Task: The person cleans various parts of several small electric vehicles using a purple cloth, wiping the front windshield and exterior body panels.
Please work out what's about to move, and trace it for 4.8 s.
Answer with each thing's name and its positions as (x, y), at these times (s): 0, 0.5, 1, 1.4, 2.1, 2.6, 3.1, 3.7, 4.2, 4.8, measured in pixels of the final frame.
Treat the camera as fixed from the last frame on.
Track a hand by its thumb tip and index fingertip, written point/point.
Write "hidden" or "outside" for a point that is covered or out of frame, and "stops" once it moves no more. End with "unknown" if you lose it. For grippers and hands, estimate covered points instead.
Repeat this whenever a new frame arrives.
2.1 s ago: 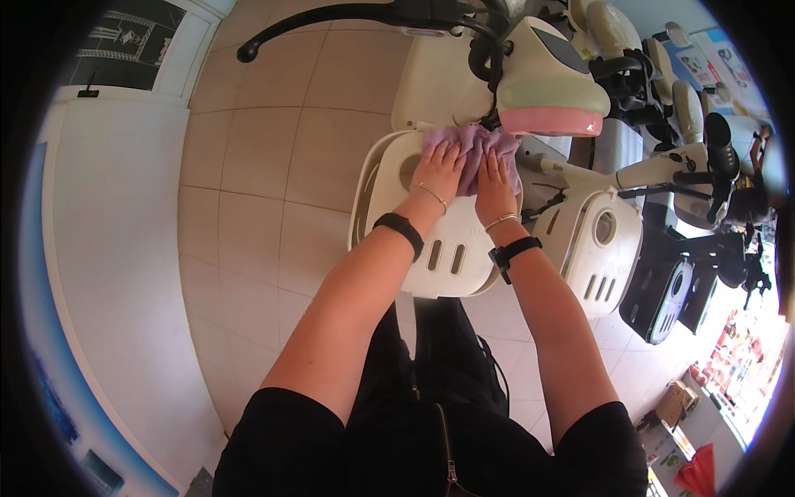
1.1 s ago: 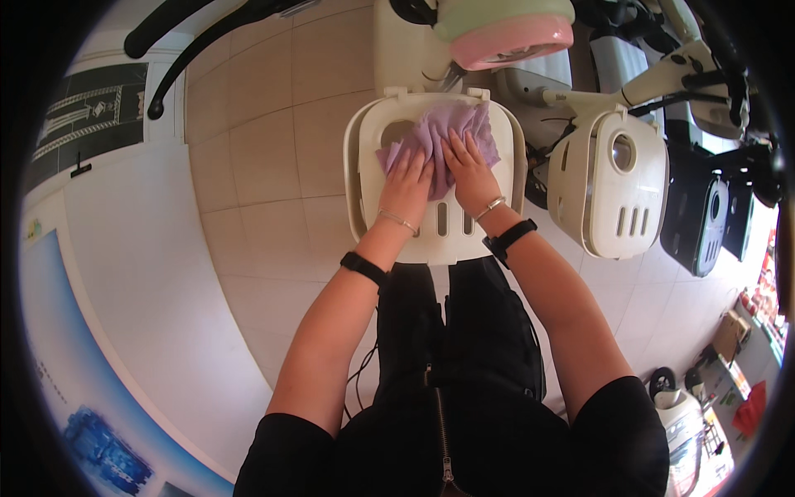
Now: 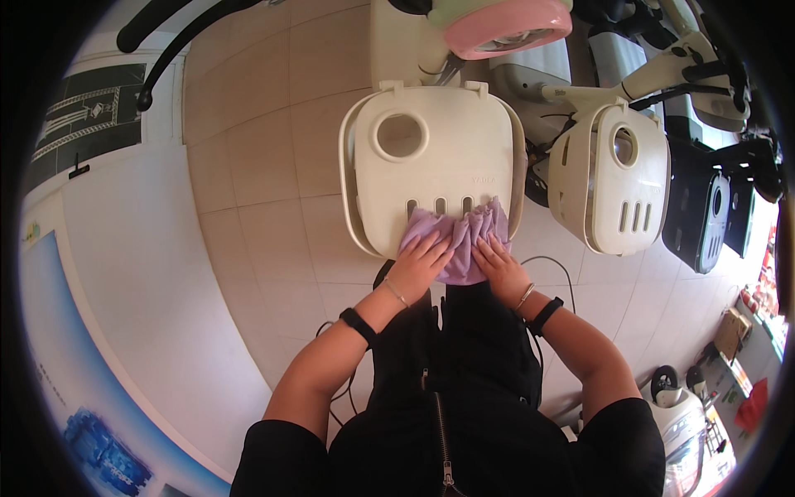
purple cleaning cloth: (458, 240) (394, 165) (420, 249) (382, 237) (399, 228) (446, 220) (519, 5) (503, 44) (465, 12) (510, 15)
left hand: (436, 263)/(452, 247) (375, 205)/(382, 186) (402, 282)/(410, 264) (368, 271)/(372, 253) (373, 261)/(381, 243) (415, 246)/(429, 226) (517, 42)/(550, 4) (478, 94)/(504, 52) (468, 139)/(452, 101) (525, 55)/(537, 20)
right hand: (488, 267)/(473, 243) (408, 206)/(397, 174) (446, 275)/(426, 253) (408, 264)/(387, 243) (413, 259)/(394, 238) (482, 243)/(466, 219) (546, 76)/(549, 25) (547, 91)/(546, 44) (479, 51)/outside (551, 51)/(550, 11)

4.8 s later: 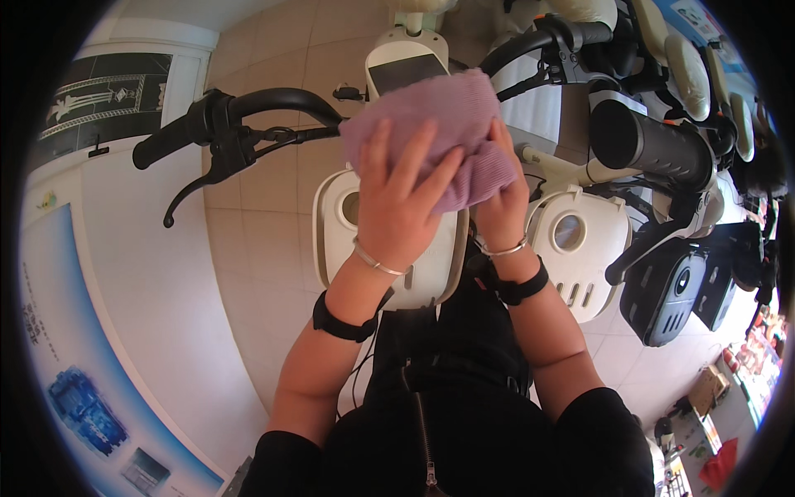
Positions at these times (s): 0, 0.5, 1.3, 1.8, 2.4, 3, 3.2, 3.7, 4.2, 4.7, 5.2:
purple cleaning cloth: (431, 139) (418, 165) (461, 144) (414, 135) (419, 138) (418, 115) (405, 96) (418, 109) (410, 55) (425, 96) (436, 165)
left hand: (433, 183)/(447, 150) (386, 228)/(383, 195) (486, 188)/(498, 167) (400, 207)/(374, 179) (419, 187)/(426, 150) (416, 165)/(410, 112) (419, 148)/(407, 98) (399, 141)/(406, 107) (410, 73)/(409, 58) (409, 128)/(418, 108) (406, 220)/(408, 188)
right hand: (473, 167)/(478, 126) (428, 205)/(415, 175) (484, 174)/(470, 159) (409, 196)/(389, 165) (456, 171)/(446, 128) (467, 116)/(439, 86) (448, 81)/(424, 62) (474, 127)/(447, 93) (442, 67)/(428, 50) (473, 106)/(453, 101) (455, 212)/(443, 170)

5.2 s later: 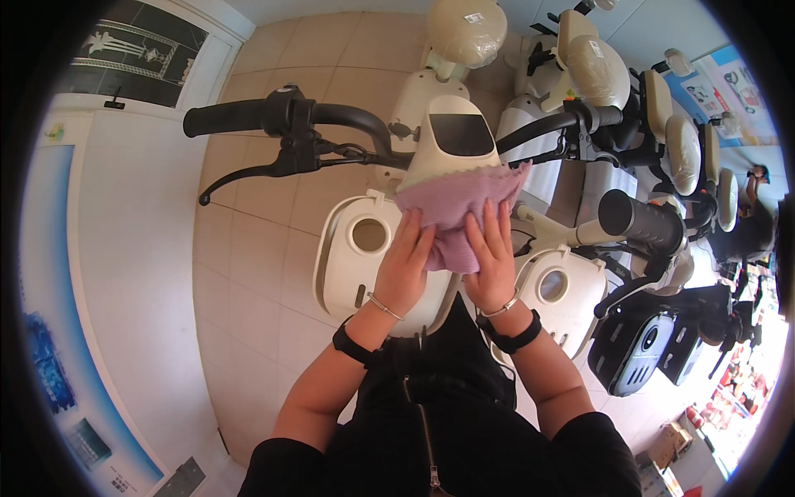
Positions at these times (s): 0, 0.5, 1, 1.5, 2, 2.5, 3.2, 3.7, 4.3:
purple cleaning cloth: (458, 209) (464, 213) (396, 199) (317, 165) (293, 119) (222, 163) (348, 125) (280, 93) (288, 82)
left hand: (420, 251)/(431, 224) (459, 247)/(470, 222) (372, 237)/(372, 222) (298, 214)/(297, 196) (283, 163)/(284, 137) (194, 222)/(189, 191) (376, 163)/(385, 139) (279, 128)/(288, 101) (267, 124)/(279, 84)
right hand: (466, 251)/(466, 214) (484, 243)/(488, 212) (418, 243)/(412, 202) (335, 221)/(314, 187) (314, 164)/(301, 119) (227, 211)/(215, 177) (392, 182)/(391, 142) (316, 115)/(317, 92) (333, 85)/(343, 79)

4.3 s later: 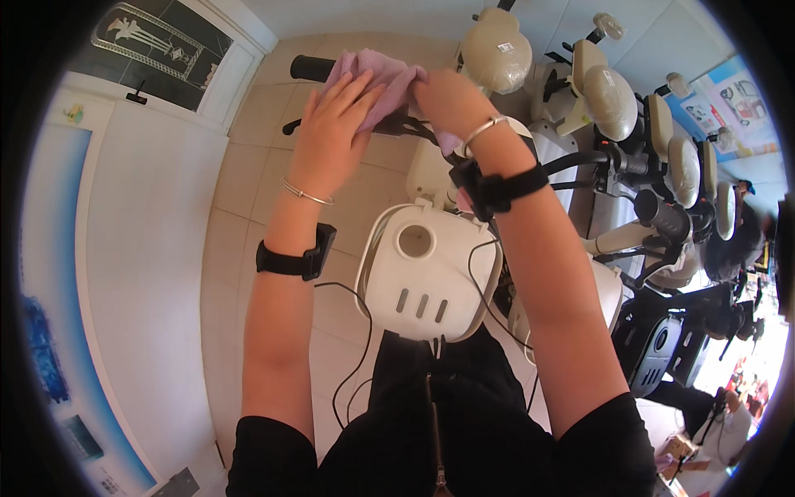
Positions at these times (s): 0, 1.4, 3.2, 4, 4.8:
purple cleaning cloth: (379, 87) (400, 170) outside outside outside
left hand: (357, 121)/(379, 86) (366, 205)/(375, 189) outside outside outside
right hand: (417, 97)/(423, 94) (440, 208)/(421, 175) (334, 488)/(327, 490) outside outside

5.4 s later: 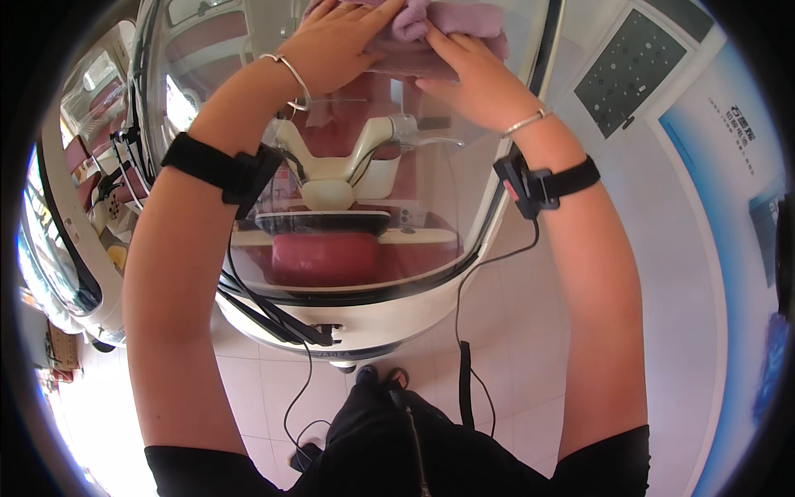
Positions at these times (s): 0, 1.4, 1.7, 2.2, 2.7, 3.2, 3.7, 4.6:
purple cleaning cloth: (416, 34) (256, 170) (271, 230) (211, 168) (275, 200) (269, 183) (155, 329) (94, 291)
left hand: (371, 72)/(391, 6) (263, 238)/(229, 193) (276, 273)/(251, 236) (244, 213)/(214, 198) (271, 238)/(260, 184) (262, 218)/(266, 176) (149, 354)/(147, 328) (98, 304)/(83, 284)
right hand: (422, 86)/(422, 29) (282, 210)/(256, 188) (299, 254)/(279, 240) (237, 179)/(212, 180) (306, 235)/(286, 199) (304, 220)/(295, 195) (184, 341)/(166, 322) (110, 303)/(98, 282)

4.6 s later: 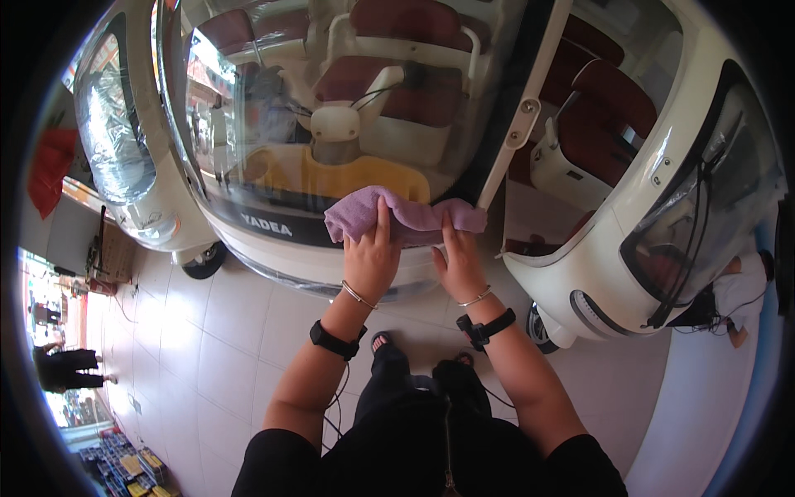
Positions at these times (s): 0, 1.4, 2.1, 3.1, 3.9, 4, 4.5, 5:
purple cleaning cloth: (402, 217) (344, 196) (274, 188) (285, 225) (315, 243) (306, 229) (291, 255) (220, 217)
left hand: (393, 240)/(377, 198) (334, 216)/(325, 175) (267, 211)/(255, 174) (280, 243)/(267, 208) (302, 259)/(306, 235) (296, 248)/(296, 222) (277, 269)/(275, 245) (217, 226)/(214, 212)
right hand: (437, 246)/(446, 209) (355, 227)/(365, 187) (280, 218)/(279, 189) (286, 253)/(284, 232) (321, 272)/(319, 253) (312, 261)/(309, 238) (299, 279)/(296, 266) (223, 245)/(220, 227)

